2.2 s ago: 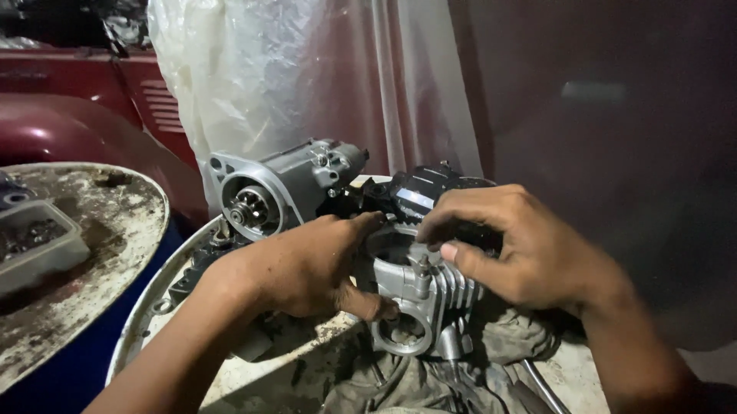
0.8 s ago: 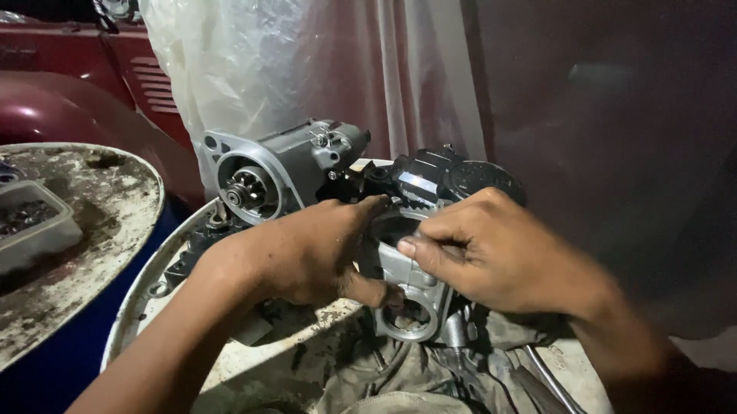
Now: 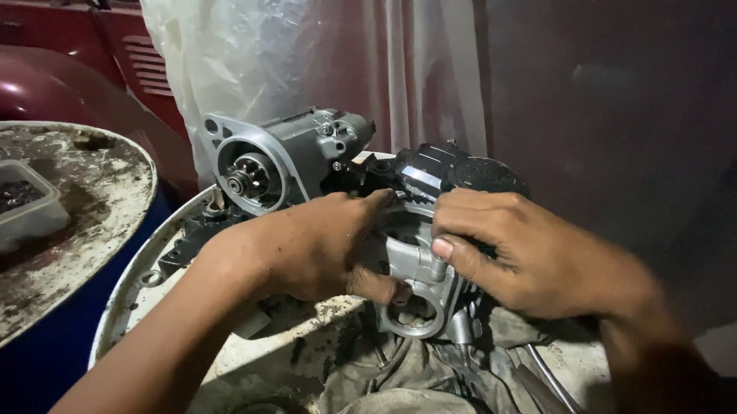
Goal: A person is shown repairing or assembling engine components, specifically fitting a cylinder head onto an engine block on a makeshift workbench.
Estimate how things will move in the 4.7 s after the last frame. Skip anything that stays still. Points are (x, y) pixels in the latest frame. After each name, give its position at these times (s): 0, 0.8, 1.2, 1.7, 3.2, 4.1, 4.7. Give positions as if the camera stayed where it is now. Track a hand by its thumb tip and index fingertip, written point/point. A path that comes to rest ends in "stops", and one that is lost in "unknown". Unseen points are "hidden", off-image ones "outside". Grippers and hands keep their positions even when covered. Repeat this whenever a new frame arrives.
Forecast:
left hand: (395, 299)/(388, 245) (390, 298)/(393, 240) (388, 294)/(393, 242) (395, 304)/(396, 187) stops
right hand: (431, 245)/(461, 266) (447, 246)/(434, 254) (439, 252)/(438, 248) (429, 250)/(467, 277) (443, 250)/(422, 247) (432, 248)/(434, 256) (431, 213)/(445, 239)

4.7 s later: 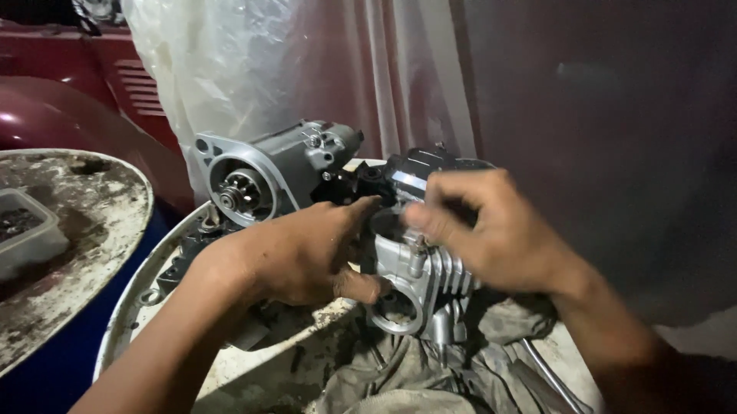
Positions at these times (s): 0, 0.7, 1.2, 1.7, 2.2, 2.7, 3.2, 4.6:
silver finned cylinder head: (419, 278) (413, 276) (420, 279) (414, 278) (407, 279) (424, 276) (442, 285) (413, 287)
small steel bolt: (418, 245) (408, 244) (413, 243) (407, 249) (398, 250) (416, 242) hidden hidden
left hand: (380, 300)/(377, 193) (374, 297)/(375, 190) (381, 299)/(377, 196) (372, 293)/(376, 192) (364, 297)/(373, 193) (372, 310)/(365, 194) (403, 319)/(420, 223) (374, 261)/(414, 208)
right hand: (410, 217)/(428, 241) (401, 251)/(422, 246) (420, 230)/(405, 218) (406, 254)/(418, 255) (393, 258)/(413, 258) (436, 190)/(431, 204) (436, 186)/(425, 201) (461, 342)/(407, 201)

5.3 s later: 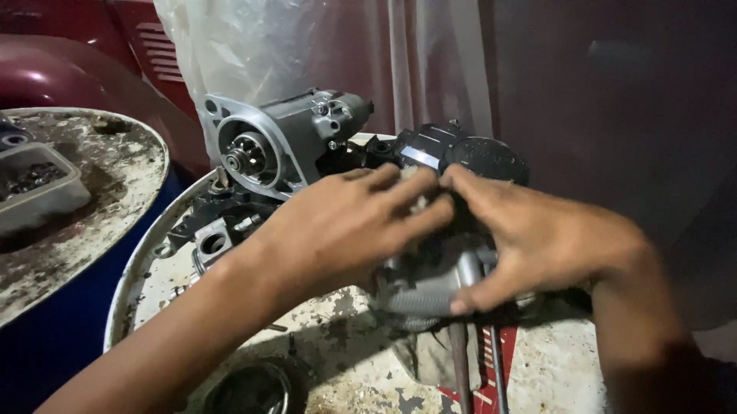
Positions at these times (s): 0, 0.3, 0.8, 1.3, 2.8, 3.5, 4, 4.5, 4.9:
silver finned cylinder head: (432, 267) (423, 256) (416, 259) (417, 261) (399, 321) (400, 320) (400, 302) (395, 273) (374, 285)
dirty grey rag: (438, 351) (432, 345) (387, 199) (349, 180) (486, 277) stops
left hand: (377, 258)/(443, 201) (362, 272)/(419, 170) (344, 226)/(390, 207) (294, 128)/(304, 110) (441, 278)/(443, 246) (430, 272)/(432, 255) (406, 166)/(408, 141) (418, 320)/(414, 172) (429, 285)/(410, 191)
right hand: (454, 317)/(428, 214) (439, 265)/(413, 177) (458, 297)/(415, 189) (454, 288)/(430, 162) (451, 383)/(393, 235) (471, 372)/(397, 242) (438, 261)/(385, 178) (428, 196)/(406, 222) (455, 228)/(462, 223)

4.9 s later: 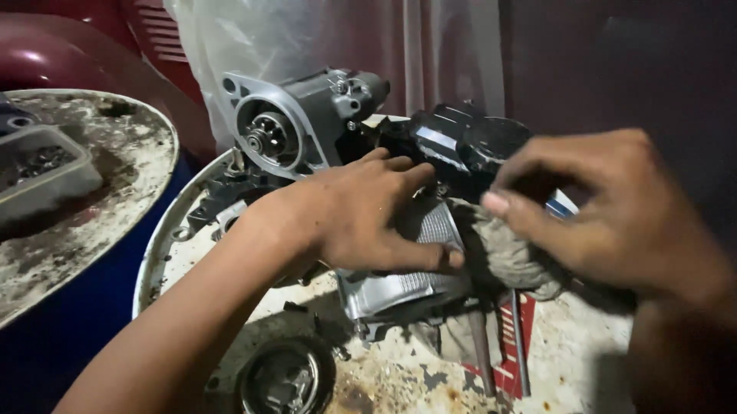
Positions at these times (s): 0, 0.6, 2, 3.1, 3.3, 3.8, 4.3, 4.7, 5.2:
left hand: (462, 264)/(433, 171) (465, 240)/(428, 178) (463, 241)/(416, 212) (467, 238)/(433, 166) (461, 237)/(429, 169) (467, 242)/(422, 185) (466, 243)/(430, 167) stops
right hand: (486, 208)/(493, 202) (460, 313)/(467, 294) (462, 321)/(472, 343) (450, 327)/(470, 315) (466, 319)/(476, 303) (467, 317)/(485, 320) (467, 320)/(481, 313) (474, 317)/(484, 310) (473, 318)/(481, 300)

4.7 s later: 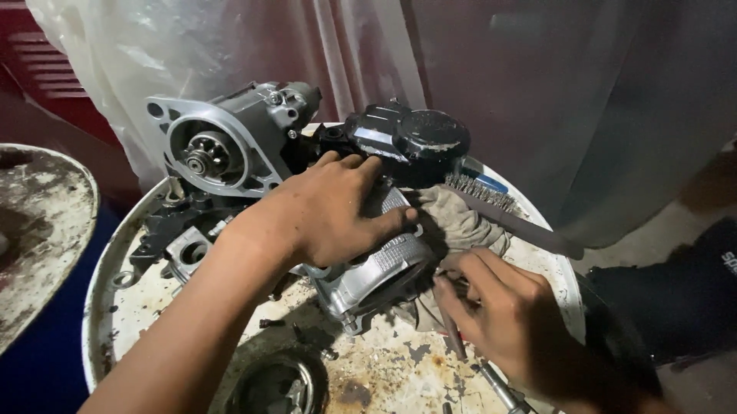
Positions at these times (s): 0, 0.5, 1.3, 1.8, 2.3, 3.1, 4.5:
silver finned cylinder head: (371, 260) (370, 260) (374, 263) (438, 315) (446, 330) (441, 336) (386, 296)
left hand: (419, 213)/(376, 156) (417, 211)/(374, 161) (425, 233)/(373, 150) (454, 382)/(450, 199) (468, 350)/(464, 307) (446, 327)/(424, 305) (394, 218)/(389, 240)
right hand: (440, 279)/(446, 272) (439, 282)/(442, 264) (497, 252)/(491, 249) (491, 264)/(483, 255) (478, 268)/(479, 277) (459, 335)/(466, 325) (435, 364)/(462, 362)

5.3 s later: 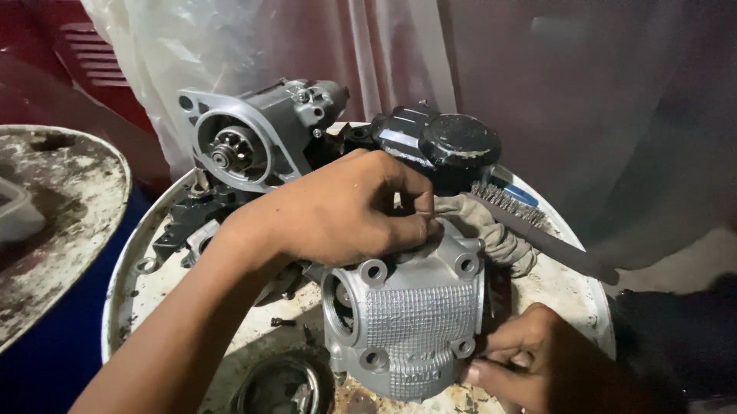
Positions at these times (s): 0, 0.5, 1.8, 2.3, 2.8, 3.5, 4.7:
silver finned cylinder head: (408, 313) (408, 314) (407, 312) (420, 335) (456, 392) (430, 370) (409, 303)
left hand: (423, 228)/(412, 252) (428, 231)/(413, 254) (427, 229)/(414, 251) (443, 264)/(436, 280) (468, 346)/(440, 346) (446, 315)/(434, 319) (428, 204)/(414, 228)
right hand: (468, 379)/(533, 382) (467, 380)/(528, 384) (475, 364)/(530, 378) (506, 317)/(512, 330) (511, 326)/(494, 322) (501, 393)/(486, 378) (469, 371)/(483, 387)

